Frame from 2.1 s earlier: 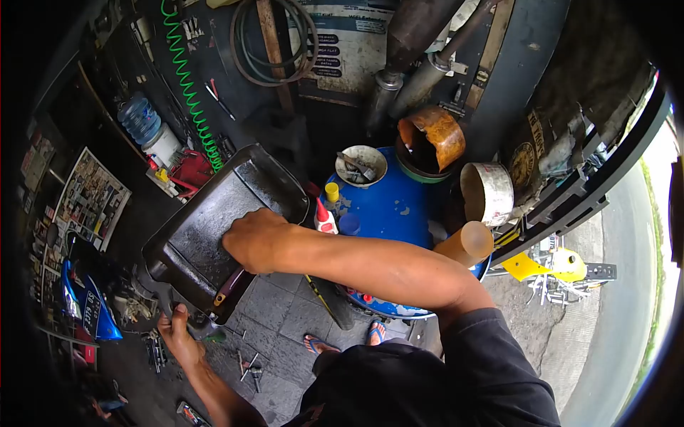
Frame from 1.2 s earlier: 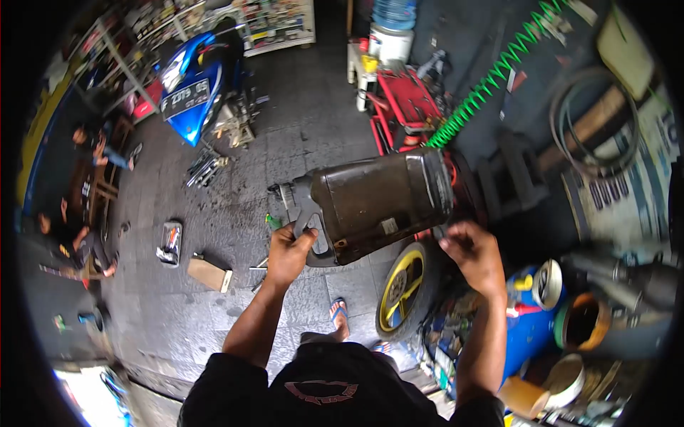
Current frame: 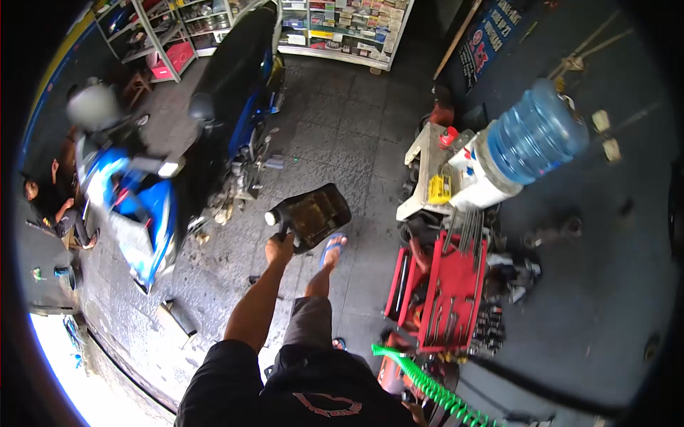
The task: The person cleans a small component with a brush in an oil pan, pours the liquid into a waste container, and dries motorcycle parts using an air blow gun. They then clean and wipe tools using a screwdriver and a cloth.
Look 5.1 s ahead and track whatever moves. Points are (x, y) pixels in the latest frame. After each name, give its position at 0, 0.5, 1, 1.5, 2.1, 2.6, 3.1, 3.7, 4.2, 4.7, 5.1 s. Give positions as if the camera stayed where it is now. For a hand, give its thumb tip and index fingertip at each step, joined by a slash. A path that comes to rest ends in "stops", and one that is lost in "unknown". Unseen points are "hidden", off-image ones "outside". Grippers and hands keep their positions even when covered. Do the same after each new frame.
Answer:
black oil pan cut from a jerrycan: (312, 217) (405, 165) (411, 178) (411, 180) (411, 180) hidden hidden hidden hidden hidden hidden
dirty grey cloth: (139, 278) (139, 278) (139, 278) (139, 278) (139, 278) (139, 278) (139, 278) (139, 278) (139, 278) (137, 275) (107, 300)
left hand: (294, 231)/(287, 238) (399, 165)/(393, 171) (411, 175)/(406, 177) (374, 196)/(370, 194) (253, 331)/(254, 334) (270, 425)/(274, 426) (218, 425)/(222, 423) outside outside (147, 402)/(153, 406) (128, 372)/(134, 377)
right hand: (402, 398)/(401, 402) (413, 296)/(411, 300) (414, 283)/(412, 288) (417, 307)/(416, 310) (367, 219)/(368, 216) (306, 278)/(309, 274) (299, 323)/(302, 318) (237, 341)/(241, 341) (175, 300)/(177, 298) (139, 287)/(141, 282) (107, 313)/(108, 313)

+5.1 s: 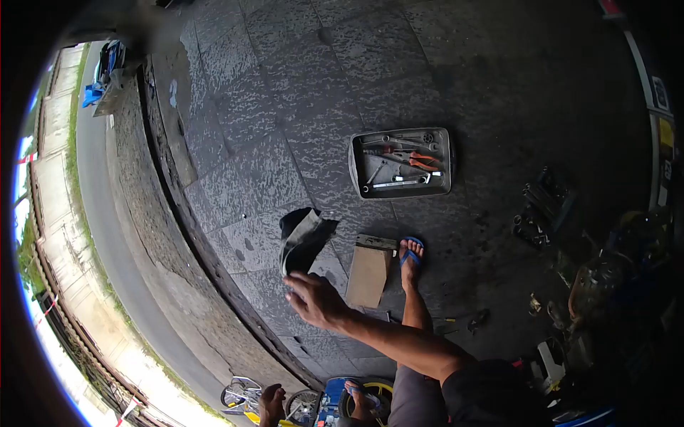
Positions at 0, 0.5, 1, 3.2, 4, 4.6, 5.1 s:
dirty grey cloth: (305, 239) (181, 375) outside outside outside outside outside
left hand: (279, 387)/(279, 384) (182, 362)/(195, 347) outside outside outside outside outside
right hand: (289, 290)/(287, 275) (201, 398)/(200, 386) outside outside outside outside outside

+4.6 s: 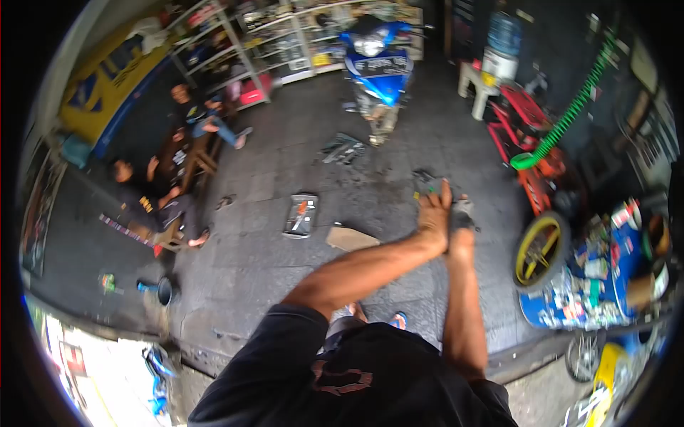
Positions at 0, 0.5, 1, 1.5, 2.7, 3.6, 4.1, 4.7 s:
dirty grey cloth: (461, 213) (473, 216) (430, 226) (427, 237) (466, 225) (414, 262) (428, 269) (369, 240)
left hand: (449, 224)/(463, 195) (445, 238)/(452, 219) (430, 256)/(431, 245) (427, 271)/(427, 268) (463, 213)/(470, 212) (421, 244)/(432, 247) (415, 229)/(433, 224) (391, 254)/(385, 240)
right hand: (467, 208)/(454, 197) (472, 219)/(482, 209) (439, 235)/(433, 233) (438, 237)/(432, 244) (498, 137)/(498, 131) (417, 279)/(416, 250) (442, 240)/(416, 238) (373, 252)/(384, 233)

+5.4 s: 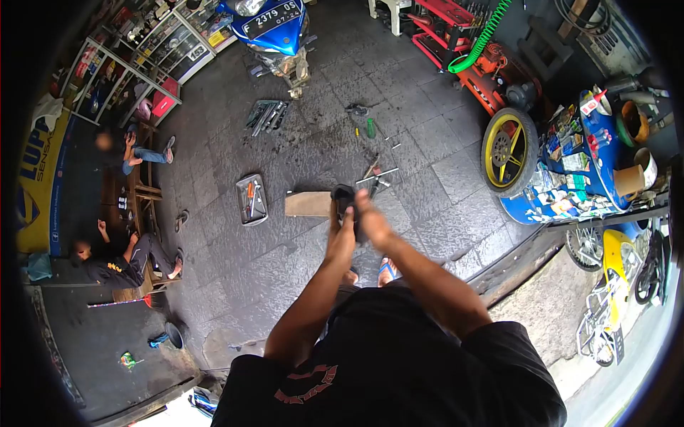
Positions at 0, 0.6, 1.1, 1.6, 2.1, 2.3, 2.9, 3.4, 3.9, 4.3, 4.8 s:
dirty grey cloth: (347, 208) (330, 213) (327, 168) (396, 124) (434, 112) (426, 96) (346, 109) (364, 135) (451, 112) (481, 121) (483, 140)
green plastic bottle: (370, 128) (370, 128) (370, 128) (370, 128) (372, 127) (374, 116) (368, 115) (355, 112) (438, 83) (462, 70) (474, 87)
left hand: (339, 205)/(341, 198) (333, 187)/(357, 178) (325, 157)/(332, 157) (371, 142)/(362, 147) (374, 121)/(368, 119) (371, 109)/(366, 109) (350, 98)/(339, 101) (361, 87)/(348, 86) (453, 36)/(440, 38) (478, 25)/(464, 22) (512, 87)/(475, 38)
right hand: (358, 191)/(348, 193) (325, 120)/(312, 122) (334, 172)/(332, 161) (402, 123)/(404, 127) (438, 108)/(438, 115) (428, 95)/(426, 99) (350, 119)/(351, 98) (352, 121)/(346, 116) (436, 108)/(443, 88) (486, 87)/(463, 86) (483, 81)/(459, 81)

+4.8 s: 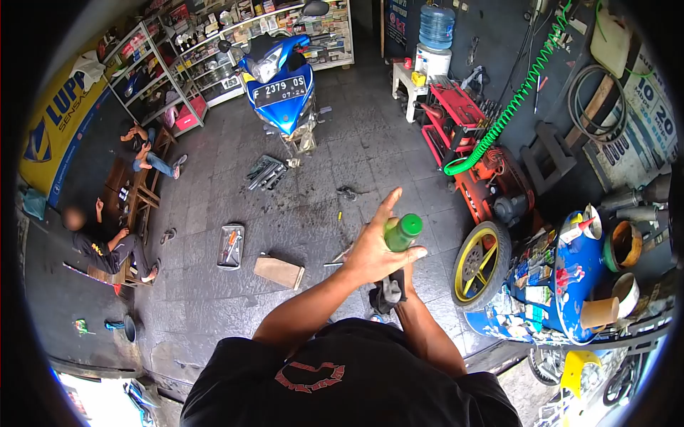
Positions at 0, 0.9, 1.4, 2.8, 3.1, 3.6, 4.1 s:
dirty grey cloth: (388, 290) (397, 265) (399, 262) (616, 228) (600, 232) (603, 234) (613, 236)
left hand: (422, 253)/(399, 191) (407, 265)/(378, 216) (408, 276)/(384, 216) (496, 223)/(492, 223) (492, 234)/(486, 236) (492, 235)/(484, 236) (492, 239)/(485, 242)
right hand: (410, 231)/(389, 225) (406, 231)/(419, 225) (416, 228)/(410, 243) (614, 232)/(618, 235) (601, 235)/(606, 235) (607, 234)/(606, 236) (616, 239)/(617, 240)

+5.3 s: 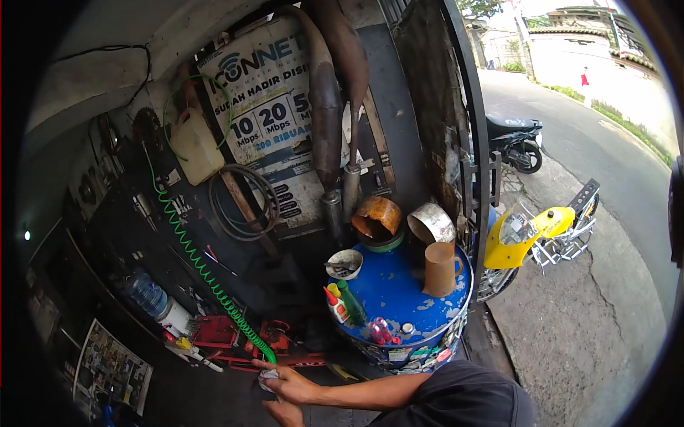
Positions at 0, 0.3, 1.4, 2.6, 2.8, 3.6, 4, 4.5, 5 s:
dirty grey cloth: (270, 380) (265, 378) (262, 405) (239, 404) (235, 404) (218, 404) (210, 388) (213, 396) (187, 372)
left hand: (270, 385)/(271, 376) (257, 387)/(267, 372) (201, 361)/(207, 342) (247, 389)/(262, 371) (234, 406)/(236, 399) (218, 402)/(221, 405) (207, 384)/(216, 385) (211, 391)/(210, 397) (180, 372)/(191, 372)
right hand: (268, 380)/(251, 361) (261, 364)/(255, 356) (251, 377)/(234, 390) (189, 342)/(175, 351) (185, 382)/(179, 378) (216, 396)/(219, 405) (181, 267)/(180, 268) (153, 130)/(155, 124) (112, 230)/(115, 215)

